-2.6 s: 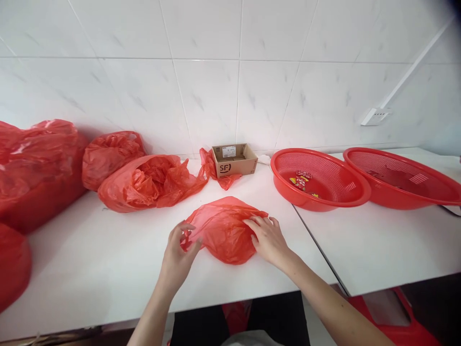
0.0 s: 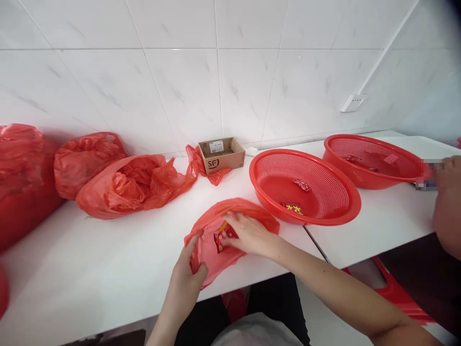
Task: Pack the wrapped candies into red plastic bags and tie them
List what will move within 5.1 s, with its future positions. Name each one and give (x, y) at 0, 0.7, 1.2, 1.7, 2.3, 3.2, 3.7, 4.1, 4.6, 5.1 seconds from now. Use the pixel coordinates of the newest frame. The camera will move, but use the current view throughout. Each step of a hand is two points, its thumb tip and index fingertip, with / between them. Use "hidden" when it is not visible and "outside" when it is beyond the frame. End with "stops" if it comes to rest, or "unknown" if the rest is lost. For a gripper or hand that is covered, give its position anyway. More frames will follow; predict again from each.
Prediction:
red plastic bag: (229, 234) (227, 253) (223, 254) (220, 255) (211, 248) (192, 247) (187, 233) (205, 215) (196, 245) (208, 235)
red and yellow wrapped candies: (225, 235) (222, 251) (222, 251) (222, 251) (222, 251) hidden hidden hidden hidden hidden
red patterned wrapped candies: (297, 199) (295, 201) (304, 185) (291, 171) (207, 246) hidden hidden hidden hidden hidden
left hand: (204, 261)/(199, 234) (197, 263)/(190, 240) unknown
right hand: (238, 226)/(235, 214) (291, 212)/(287, 209) (296, 184)/(301, 181) (282, 173)/(287, 170) (211, 234)/(221, 230) (252, 217)/(276, 222) (259, 152)/(262, 146) (204, 157)/(201, 147) (201, 197)/(206, 188) (207, 187)/(195, 189)

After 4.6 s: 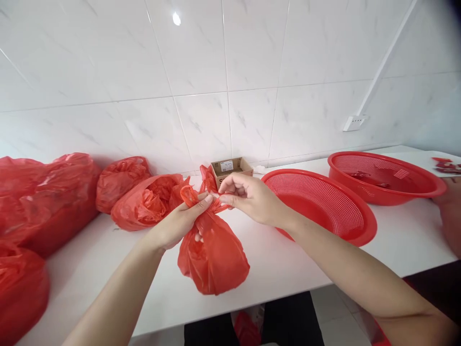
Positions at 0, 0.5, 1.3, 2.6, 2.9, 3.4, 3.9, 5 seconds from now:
red plastic bag: (212, 248) (222, 243) (228, 225) (219, 243) (225, 247) (219, 238) (223, 240) (230, 255)
left hand: (214, 197)/(218, 213) (212, 226)/(223, 228) (198, 231)/(203, 242) (217, 212)/(213, 211) (219, 211)/(214, 230) (217, 210)/(224, 211) (222, 231)/(221, 224) (222, 217)/(223, 217)
right hand: (219, 206)/(222, 200) (222, 200)/(211, 201) (242, 181)/(247, 191) (204, 196)/(202, 200) (203, 191)/(197, 186) (223, 200)/(221, 201) (228, 221)/(223, 215) (231, 222)/(229, 221)

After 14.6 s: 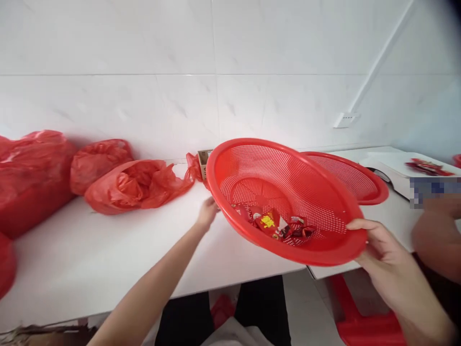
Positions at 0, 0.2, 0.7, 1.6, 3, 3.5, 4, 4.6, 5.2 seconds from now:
red plastic bag: (171, 184) (171, 181) (192, 208) (199, 246) (174, 263) (182, 237) (179, 227) (170, 266) (187, 252)
red plastic colander basket: (285, 201) (271, 197) (275, 188) stops
right hand: (341, 242)/(345, 227) (302, 230)/(310, 221) (273, 239)/(282, 231) (180, 284)/(198, 224) (211, 229)/(211, 233) (200, 235)/(196, 225) (173, 260)/(164, 256) (189, 252)/(178, 253) (206, 233)/(199, 201)

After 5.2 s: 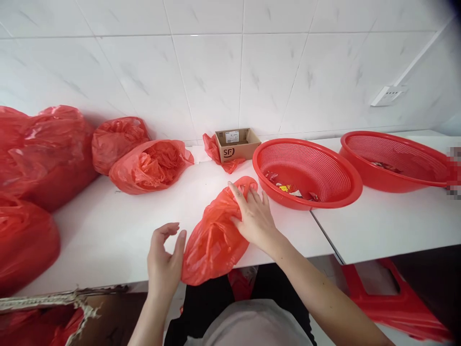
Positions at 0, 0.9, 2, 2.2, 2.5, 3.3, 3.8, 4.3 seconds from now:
red plastic bag: (218, 234) (224, 225) (243, 245) (250, 258) (242, 268) (243, 229) (246, 229) (247, 228)
handful of assorted wrapped candies: (290, 189) (290, 189) (286, 187) (285, 187) (288, 188) (247, 216) (253, 216) (253, 216)
left hand: (189, 233)/(180, 226) (183, 225)/(177, 213) (215, 238)/(219, 227) (217, 248)/(221, 235) (210, 231)/(204, 221) (217, 225)/(215, 206) (220, 225)/(211, 203) (205, 226)/(197, 210)
right hand: (235, 216)/(229, 184) (250, 217)/(240, 208) (286, 185)/(278, 175) (286, 196)/(276, 178) (285, 198)/(281, 191) (243, 217)/(245, 217) (257, 199)/(252, 192) (303, 205)/(300, 199)

